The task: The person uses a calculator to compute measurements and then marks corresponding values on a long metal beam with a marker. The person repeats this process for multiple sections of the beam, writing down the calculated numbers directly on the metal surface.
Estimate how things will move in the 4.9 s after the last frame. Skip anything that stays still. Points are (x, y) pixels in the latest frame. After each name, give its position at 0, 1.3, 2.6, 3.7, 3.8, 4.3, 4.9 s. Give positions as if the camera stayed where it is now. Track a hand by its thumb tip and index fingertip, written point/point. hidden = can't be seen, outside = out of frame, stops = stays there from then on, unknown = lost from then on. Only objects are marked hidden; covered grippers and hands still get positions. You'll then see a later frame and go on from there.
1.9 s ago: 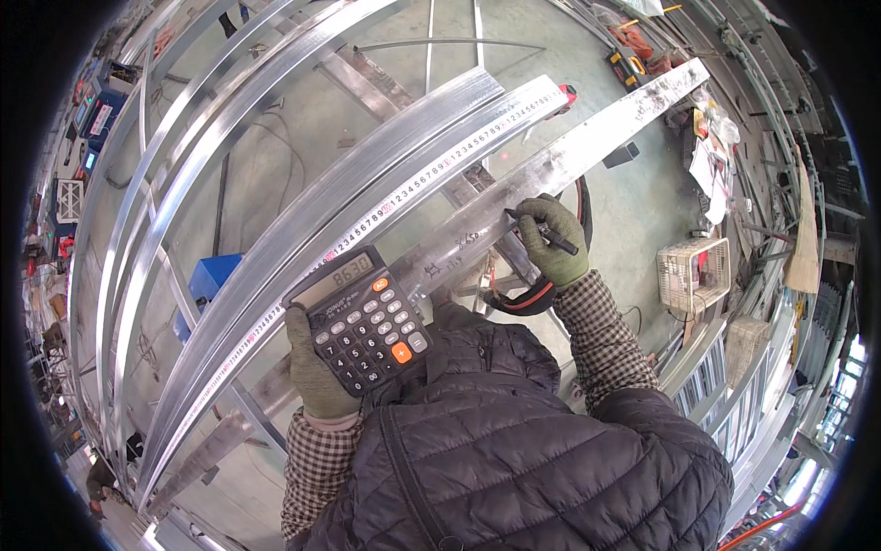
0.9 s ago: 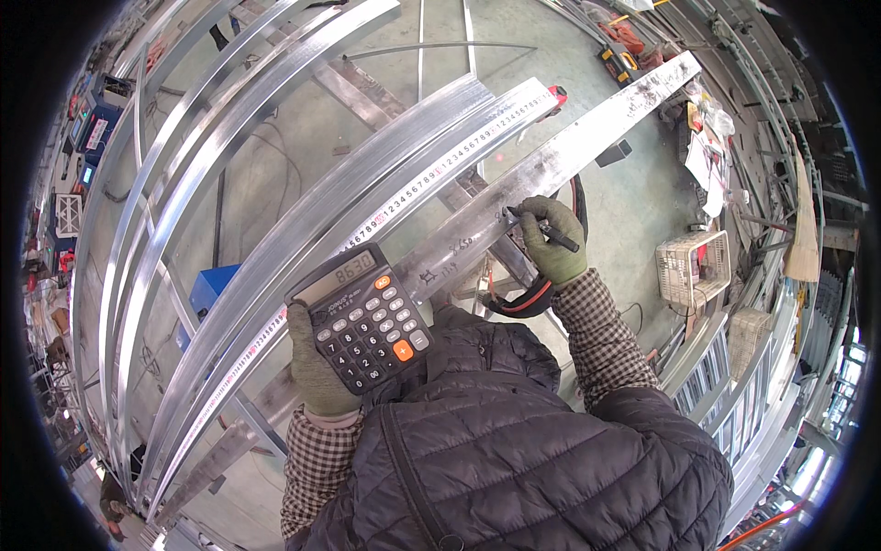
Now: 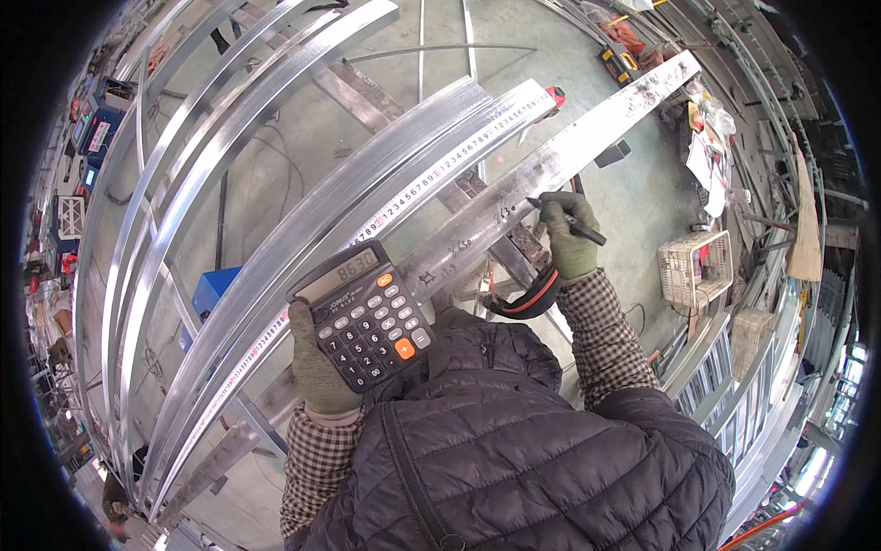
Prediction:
black desktop calculator: (362, 317) (316, 335) (307, 334) (295, 342) (295, 338) (289, 328) (304, 338)
black marker pen: (567, 222) (415, 349) (422, 358) (431, 341) (429, 340) (415, 332) (414, 340)
left hand: (290, 302)/(342, 273) (248, 321)/(312, 281) (238, 329)/(294, 288) (224, 334)/(272, 292) (223, 331)/(270, 289) (219, 323)/(266, 282) (239, 328)/(279, 295)
right hand: (543, 205)/(541, 200) (382, 373)/(376, 363) (390, 381)/(379, 374) (398, 361)/(391, 340) (396, 356)/(388, 335) (381, 357)/(375, 325) (386, 357)/(374, 335)

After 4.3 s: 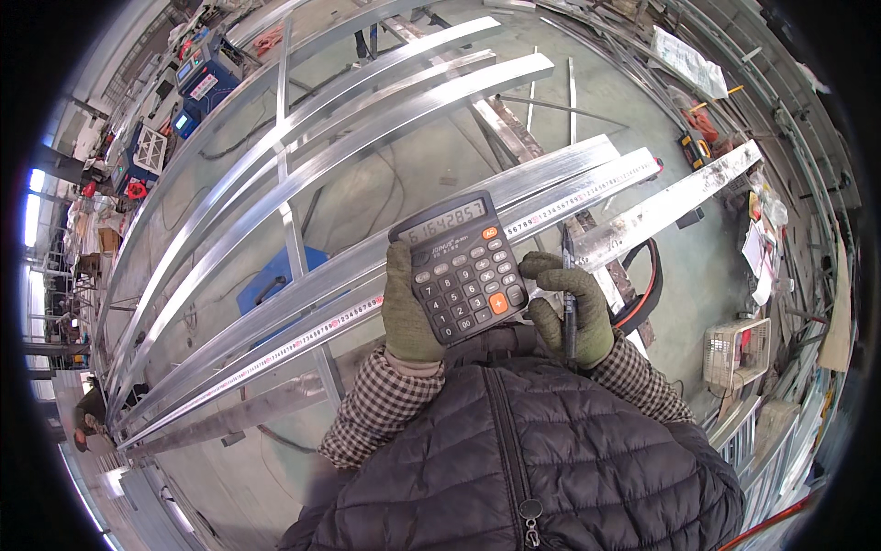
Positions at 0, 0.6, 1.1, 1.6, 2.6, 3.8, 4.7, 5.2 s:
black desktop calculator: (458, 267) (459, 285) (455, 281) (461, 281) (461, 286) (465, 288) stops
black marker pen: (569, 291) (560, 302) (558, 297) (562, 296) (564, 302) stops
left hand: (393, 241)/(447, 227) (400, 258)/(447, 245) (394, 256)/(441, 240) (401, 255)/(450, 239) (404, 259)/(450, 247) stops

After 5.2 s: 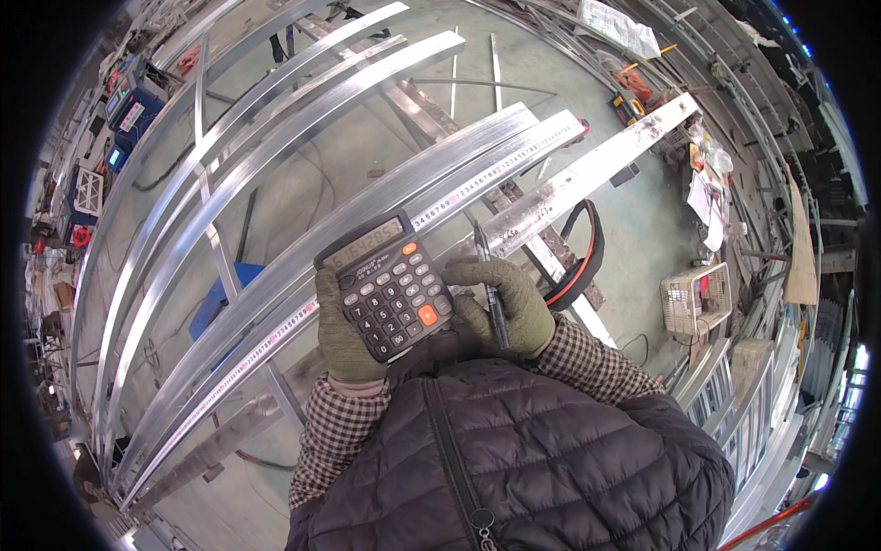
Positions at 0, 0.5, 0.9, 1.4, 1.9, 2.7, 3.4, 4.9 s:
black marker pen: (490, 284) (498, 281) (476, 279) (450, 311) (453, 303) (431, 338) (503, 279) (470, 291)
left hand: (319, 269)/(365, 241) (324, 267)/(373, 244) (331, 267)/(390, 243) (336, 264)/(391, 245) (323, 264)/(382, 242) (322, 263)/(372, 244) (312, 265)/(363, 239) (318, 266)/(377, 241)
right hand: (461, 302)/(453, 275) (462, 296)/(457, 270) (441, 301)/(436, 272) (430, 340)/(413, 320) (435, 338)/(418, 319) (425, 373)/(406, 358) (467, 291)/(466, 266) (436, 308)/(429, 293)

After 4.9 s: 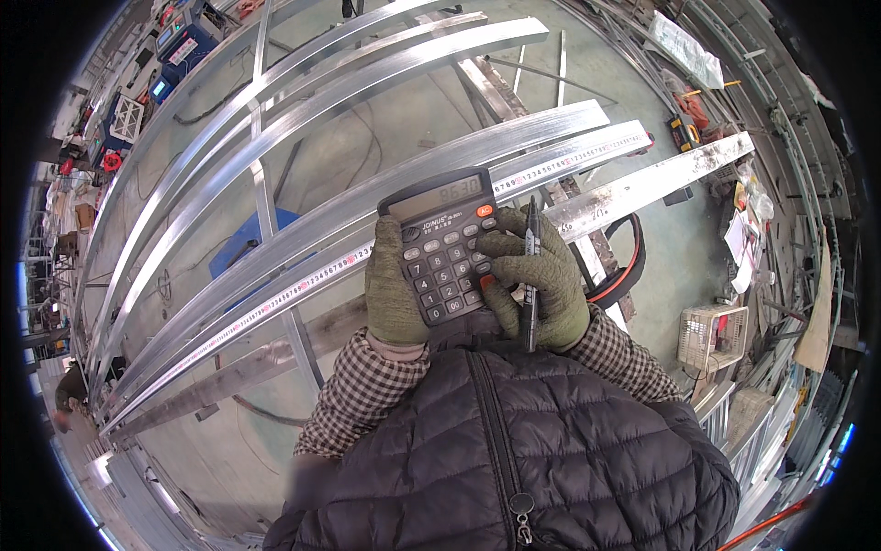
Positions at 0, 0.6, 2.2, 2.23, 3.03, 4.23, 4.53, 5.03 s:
black marker pen: (531, 273) (480, 307) (565, 269) (564, 268) (560, 259) (547, 242) (543, 252) (550, 280)
left hand: (377, 217)/(441, 204) (394, 216)/(442, 215) (372, 214)/(429, 197) (372, 214)/(429, 198) (371, 207)/(426, 194) (385, 210)/(441, 196) (391, 218)/(448, 203) (381, 218)/(438, 205)
right hand: (492, 283)/(492, 266) (464, 337)/(450, 318) (527, 279)/(535, 256) (526, 279)/(534, 257) (523, 263)/(530, 240) (503, 255)/(509, 233) (501, 262)/(505, 238) (510, 294)/(513, 273)

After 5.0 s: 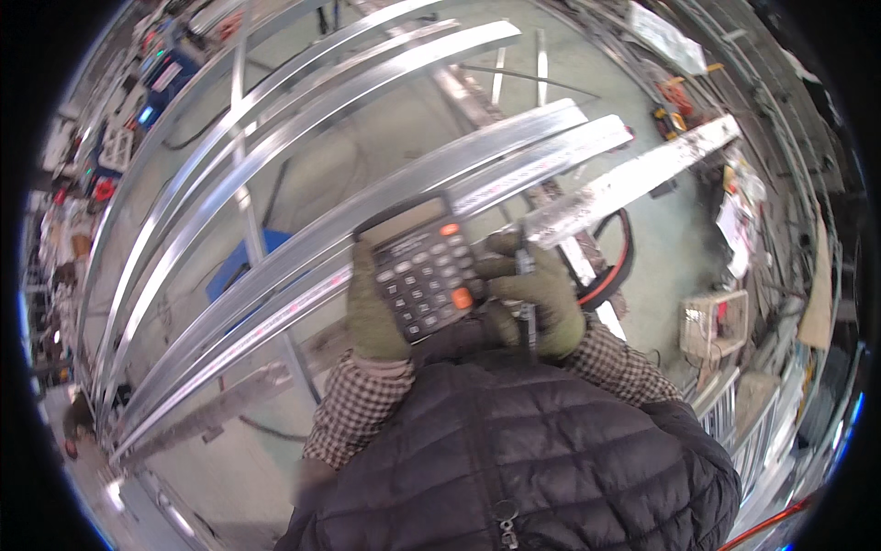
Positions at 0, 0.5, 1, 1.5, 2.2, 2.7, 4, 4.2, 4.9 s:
black desktop calculator: (420, 267) (420, 264) (427, 266) (448, 264) (459, 260) (470, 254) (453, 299) (454, 289) (475, 275)
black marker pen: (527, 289) (525, 299) (594, 263) (586, 258) (592, 257) (608, 259) (557, 318) (559, 303) (567, 294)
left hand: (357, 240)/(413, 222) (359, 240)/(405, 219) (367, 242)/(406, 223) (387, 239)/(429, 226) (401, 231)/(440, 220) (418, 225)/(453, 214) (397, 272)/(443, 260) (395, 265)/(443, 250) (424, 245)/(464, 238)
right hand: (489, 305)/(489, 286) (488, 315)/(484, 286) (576, 248)/(575, 242) (567, 247)/(571, 239) (573, 242)/(576, 236) (591, 239)/(590, 234) (533, 312)/(533, 307) (533, 297)/(531, 291) (541, 287)/(539, 284)

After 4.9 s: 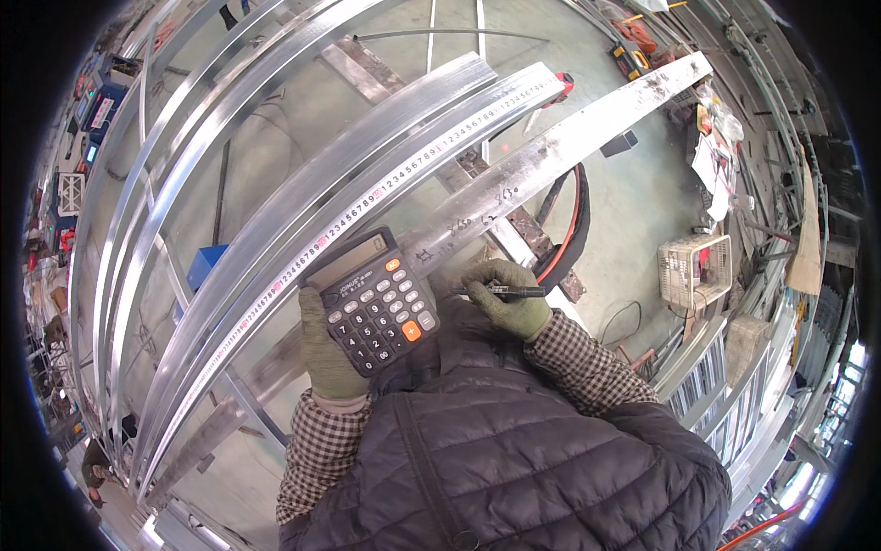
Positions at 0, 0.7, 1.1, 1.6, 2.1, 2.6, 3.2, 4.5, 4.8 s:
black desktop calculator: (370, 302) (371, 282) (370, 281) (373, 285) (377, 291) (367, 289) (344, 286) stops
black marker pen: (501, 291) (501, 285) (474, 299) (457, 316) (424, 326) (436, 322) (404, 355) (424, 316) (416, 332)
left hand: (303, 286)/(356, 257) (298, 265)/(355, 240) (301, 263)/(363, 235) (306, 265)/(369, 238) (319, 277)/(358, 252) (299, 273)/(364, 245) (272, 285)/(325, 251) (275, 281)/(338, 240) (277, 277)/(333, 245)
right hand: (468, 286)/(467, 282) (471, 275)/(448, 265) (429, 330)/(426, 295) (421, 351)/(416, 318) (409, 355)/(388, 335) (413, 350)/(405, 330) (400, 383)/(373, 376) (409, 340)/(384, 325) (404, 357)/(376, 349)

